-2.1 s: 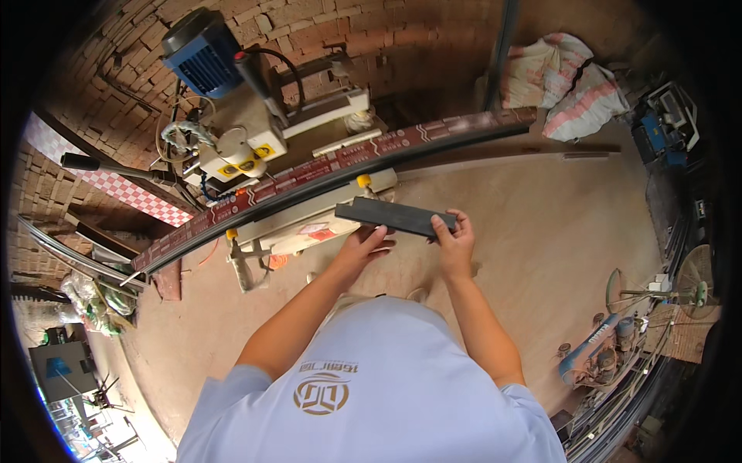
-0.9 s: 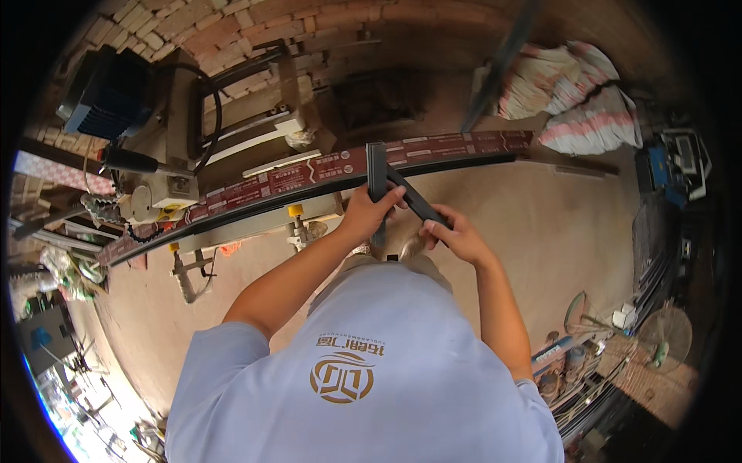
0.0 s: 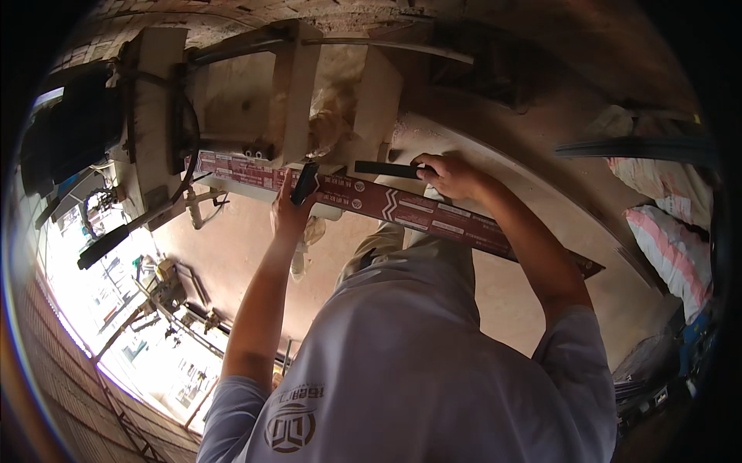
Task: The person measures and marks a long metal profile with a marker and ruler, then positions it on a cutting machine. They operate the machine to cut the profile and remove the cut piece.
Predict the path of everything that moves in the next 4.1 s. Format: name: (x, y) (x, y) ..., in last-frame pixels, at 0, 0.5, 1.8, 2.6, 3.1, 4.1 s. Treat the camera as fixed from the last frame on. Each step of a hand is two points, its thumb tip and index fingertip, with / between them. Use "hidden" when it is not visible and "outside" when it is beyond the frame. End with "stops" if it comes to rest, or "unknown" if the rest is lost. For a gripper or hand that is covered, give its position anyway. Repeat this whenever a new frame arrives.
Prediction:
short dark metal profile piece: (304, 184) (297, 194) (291, 196) (294, 195) stops
short dark metal profile piece: (392, 170) (378, 184) (438, 143) (426, 153) (378, 194) (349, 186)
left hand: (318, 197)/(291, 173) (314, 206)/(289, 186) (310, 205)/(299, 194) stops
right hand: (419, 175)/(417, 165) (403, 190)/(393, 180) (450, 174)/(428, 149) (436, 172)/(440, 163) (395, 202)/(393, 200) (357, 190)/(361, 188)

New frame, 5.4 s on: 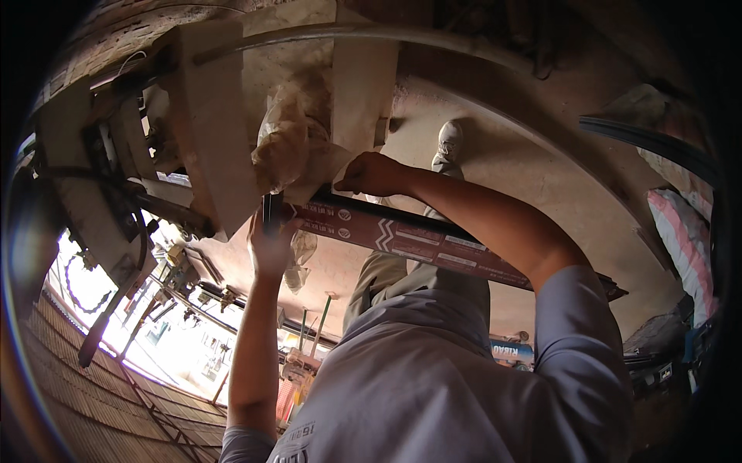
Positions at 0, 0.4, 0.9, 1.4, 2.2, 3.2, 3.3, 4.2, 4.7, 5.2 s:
short dark metal profile piece: (272, 212) (282, 197) (273, 293) (245, 324) (203, 295) (149, 225) (142, 213) (160, 149) (162, 160) (160, 161)
left hand: (297, 221)/(281, 205) (304, 209)/(271, 185) (278, 297)/(276, 285) (239, 326)/(238, 316) (197, 301)/(197, 292) (147, 238)/(150, 230) (140, 226)/(142, 218) (154, 150)/(161, 148) (153, 161)/(164, 157) (152, 163)/(161, 160)
right hand: (338, 187)/(357, 191) (416, 160)/(420, 155) (313, 301)/(313, 287) (269, 329)/(265, 319) (210, 290)/(210, 283) (172, 212)/(163, 201) (181, 198)/(176, 186) (189, 192)/(198, 183) (179, 197)/(184, 183) (179, 197)/(190, 189)

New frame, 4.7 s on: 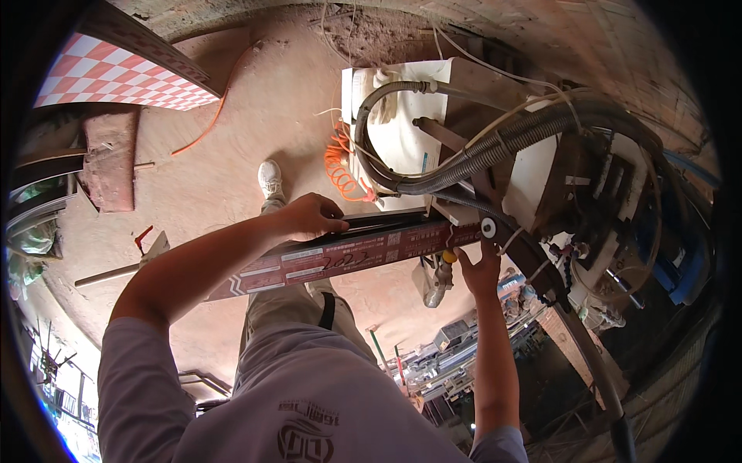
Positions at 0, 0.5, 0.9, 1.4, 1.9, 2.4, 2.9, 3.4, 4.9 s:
short dark metal profile piece: (377, 220) (380, 222) (390, 222) (410, 221) (420, 220) (422, 220) hidden hidden hidden
left hand: (344, 228)/(338, 222) (345, 232)/(342, 226) (353, 236)/(354, 226) (390, 231)/(389, 220) (408, 226)/(396, 219) (412, 226)/(392, 225) (433, 220)/(402, 205) (412, 218)/(385, 199) (579, 437)/(598, 426)
right hand: (456, 252)/(477, 229) (456, 252)/(477, 233) (455, 253)/(476, 235) (456, 250)/(479, 231) (458, 251)/(480, 232) (458, 251)/(481, 234) (457, 248)/(476, 232) (451, 237)/(477, 224) (632, 291)/(639, 280)

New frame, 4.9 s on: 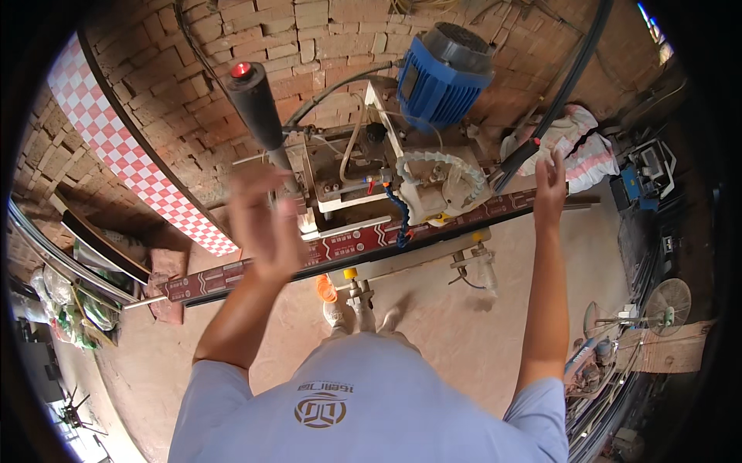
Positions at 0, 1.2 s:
left hand: (279, 198)/(278, 168) (223, 250)/(206, 191)
right hand: (541, 161)/(554, 151) (497, 119)/(493, 135)

